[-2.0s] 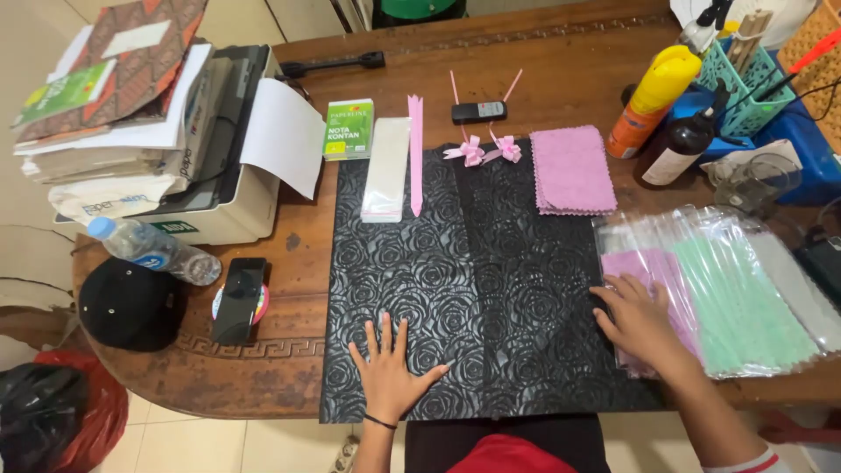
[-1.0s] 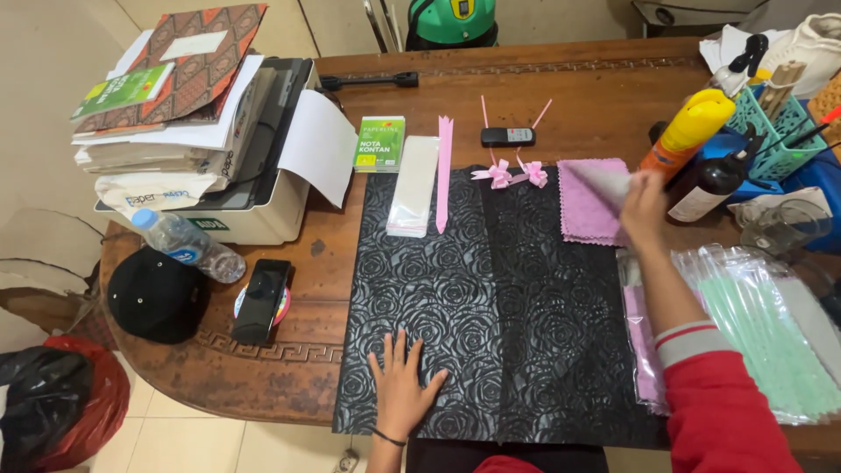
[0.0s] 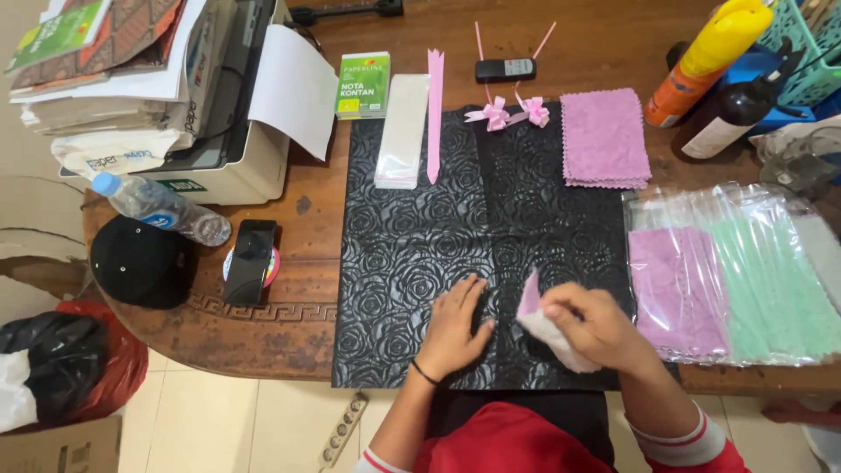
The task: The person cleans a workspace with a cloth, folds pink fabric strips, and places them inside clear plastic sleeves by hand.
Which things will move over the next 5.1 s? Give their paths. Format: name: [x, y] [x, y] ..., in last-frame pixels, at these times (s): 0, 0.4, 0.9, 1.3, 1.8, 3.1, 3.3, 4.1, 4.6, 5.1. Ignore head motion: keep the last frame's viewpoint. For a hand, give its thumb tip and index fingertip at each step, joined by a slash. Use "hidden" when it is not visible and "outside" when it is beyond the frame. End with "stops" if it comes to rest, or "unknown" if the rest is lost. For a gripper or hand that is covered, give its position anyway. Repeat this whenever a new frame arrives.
pink and white cloth with zigzag edges: [549, 326] [510, 335] [510, 355] [470, 306] [405, 212] [514, 345] [520, 368] [488, 291] stops
left hand: [491, 324]/[485, 280] [499, 362]/[494, 358] [510, 368]/[499, 364] [465, 308]/[460, 309] [404, 222]/[396, 221] [497, 345]/[501, 331] [500, 359]/[499, 343] [440, 271]/[430, 244] [445, 326]/[448, 319] [446, 315]/[446, 315]
right hand: [547, 303]/[539, 304] [498, 240]/[494, 233] [457, 230]/[471, 191] [482, 209]/[501, 180] [519, 214]/[542, 188] [513, 365]/[486, 304] [522, 373]/[496, 332] [544, 271]/[540, 245] [532, 336]/[524, 316] [541, 325]/[531, 314]

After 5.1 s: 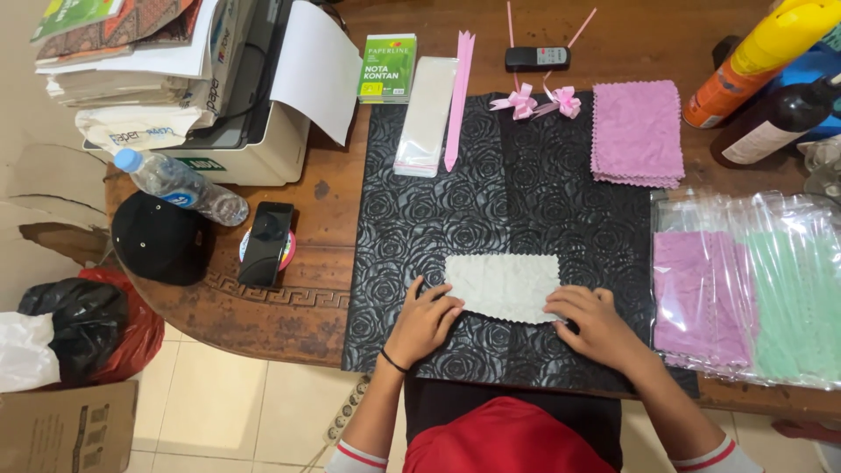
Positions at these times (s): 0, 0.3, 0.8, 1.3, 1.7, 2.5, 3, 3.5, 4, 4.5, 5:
clear plastic sleeve: [426, 116] [426, 116] [426, 116] [426, 116] [426, 116] [426, 116] [426, 116] [426, 116] [424, 114] [436, 217] [502, 268]
left hand: [459, 309]/[459, 309] [457, 278]/[459, 276] [464, 256]/[460, 250] [462, 256]/[453, 250] [460, 257]/[453, 255] [509, 312]/[484, 279] [459, 256]/[462, 248] [419, 164]/[420, 161] [420, 155]/[415, 161] [442, 241]/[442, 249] [485, 332]/[496, 332]
right hand: [556, 325]/[546, 313] [556, 291]/[549, 282] [556, 271]/[553, 255] [555, 268]/[554, 251] [553, 270]/[556, 253] [514, 331]/[513, 288] [522, 330]/[519, 294] [527, 331]/[523, 304] [526, 331]/[522, 304] [524, 316]/[522, 293] [491, 354]/[497, 342]

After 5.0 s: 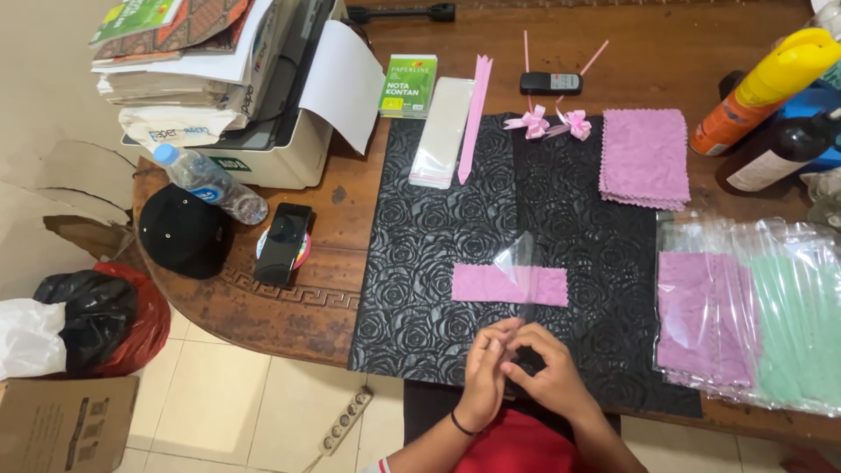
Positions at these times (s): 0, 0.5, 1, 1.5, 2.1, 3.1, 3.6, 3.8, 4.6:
clear plastic sleeve: [516, 279] [526, 354] [553, 386] [508, 341] [464, 318] [460, 339] stops
left hand: [497, 341]/[508, 342] [534, 437]/[508, 348] [512, 395]/[510, 380] [450, 358]/[444, 356] [428, 295]/[418, 274] [493, 324]/[494, 319] [489, 326]/[487, 322] [489, 326]/[486, 321] [511, 361]/[501, 309]
right hand: [501, 363]/[508, 352] [557, 400]/[563, 408] [612, 389]/[584, 405] [581, 320]/[579, 332] [523, 327]/[518, 329] [523, 331]/[522, 309] [525, 335]/[523, 308] [523, 346]/[524, 307] [519, 340]/[517, 331]

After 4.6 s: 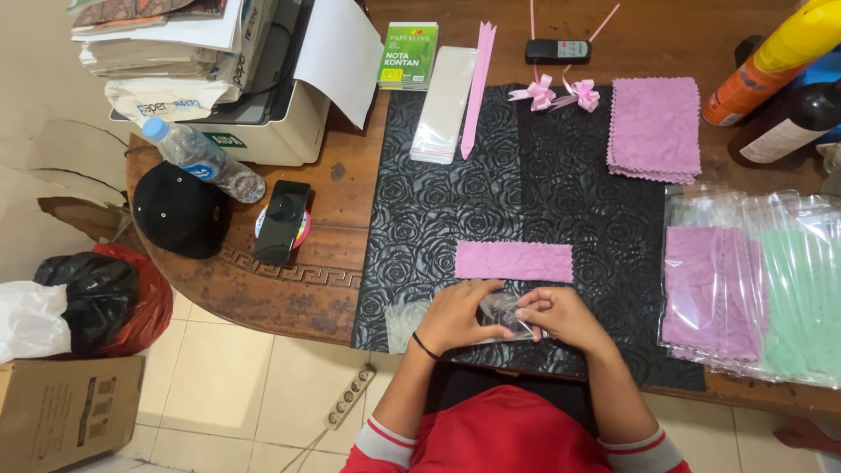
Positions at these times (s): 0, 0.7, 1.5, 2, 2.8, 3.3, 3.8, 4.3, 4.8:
pink and white cloth with zigzag edges: [514, 261] [514, 261] [514, 261] [512, 260] [518, 259] [520, 260] [563, 281] [583, 293] [575, 296]
clear plastic sleeve: [459, 321] [453, 322] [452, 315] [440, 313] [405, 314] [406, 307] [434, 299] [454, 293] [453, 290]
left hand: [513, 335]/[503, 284] [507, 326]/[513, 285] [498, 317]/[504, 279] [479, 317]/[483, 278] [443, 309]/[436, 271] [443, 304]/[439, 266] [472, 306]/[477, 268] [491, 304]/[503, 266] [494, 305]/[505, 263]
right hand: [520, 316]/[519, 307] [522, 307]/[529, 271] [513, 316]/[511, 312] [536, 305]/[531, 291] [482, 270]/[481, 264] [481, 270]/[481, 254] [537, 282]/[526, 272] [539, 292]/[531, 285] [531, 289]/[527, 290]

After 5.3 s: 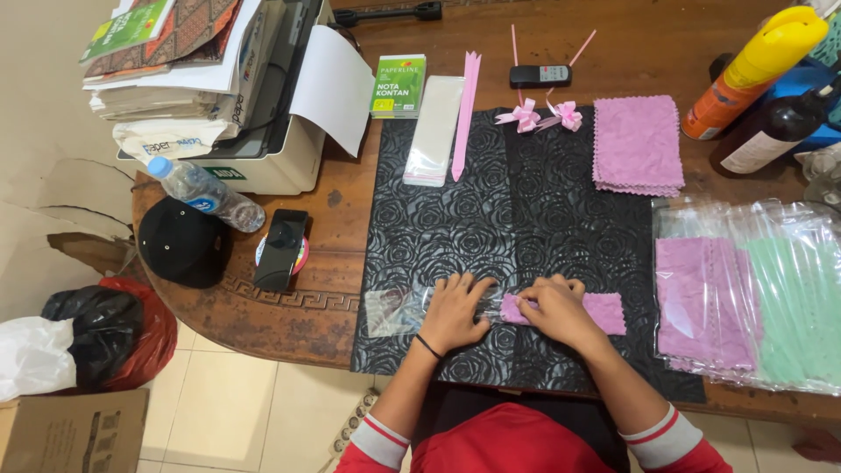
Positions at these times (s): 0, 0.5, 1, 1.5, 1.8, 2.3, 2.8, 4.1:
left hand: [485, 322]/[493, 280] [485, 327]/[492, 285] [486, 330]/[494, 295] [491, 323]/[496, 307] [486, 317]/[484, 314] [488, 315]/[485, 312] [489, 316]/[488, 312] [493, 322]/[493, 317]
right hand: [520, 305]/[519, 304] [512, 301]/[515, 301] [519, 328]/[515, 322] [514, 332]/[503, 319] [519, 334]/[503, 317] [515, 328]/[507, 317] [512, 326]/[509, 321] [513, 319]/[509, 315]

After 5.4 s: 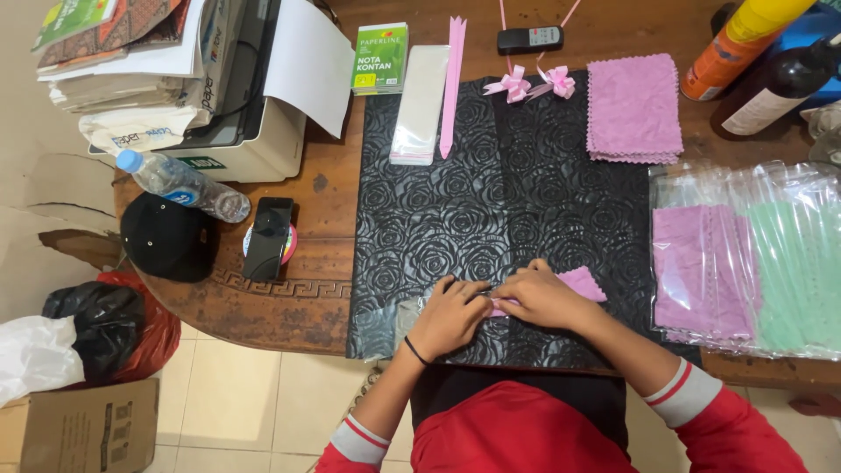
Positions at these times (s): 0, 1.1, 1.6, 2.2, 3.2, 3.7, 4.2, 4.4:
pink and white cloth with zigzag edges: [547, 294] [538, 296] [538, 297] [516, 298] [503, 309] stops
clear plastic sleeve: [439, 318] [432, 322] [437, 319] [438, 313] [442, 307] [442, 303] stops
left hand: [486, 315]/[486, 306] [492, 336]/[467, 283] [496, 330]/[484, 282] [497, 326]/[496, 279] [498, 337]/[489, 266] [498, 339]/[487, 271] [500, 344]/[491, 271] [501, 335]/[493, 273]
right hand: [498, 307]/[498, 305] [496, 308]/[483, 294] [493, 311]/[485, 298] [508, 311]/[508, 304] [522, 323]/[496, 299] [514, 329]/[489, 294] [517, 344]/[495, 304] [506, 339]/[486, 302]

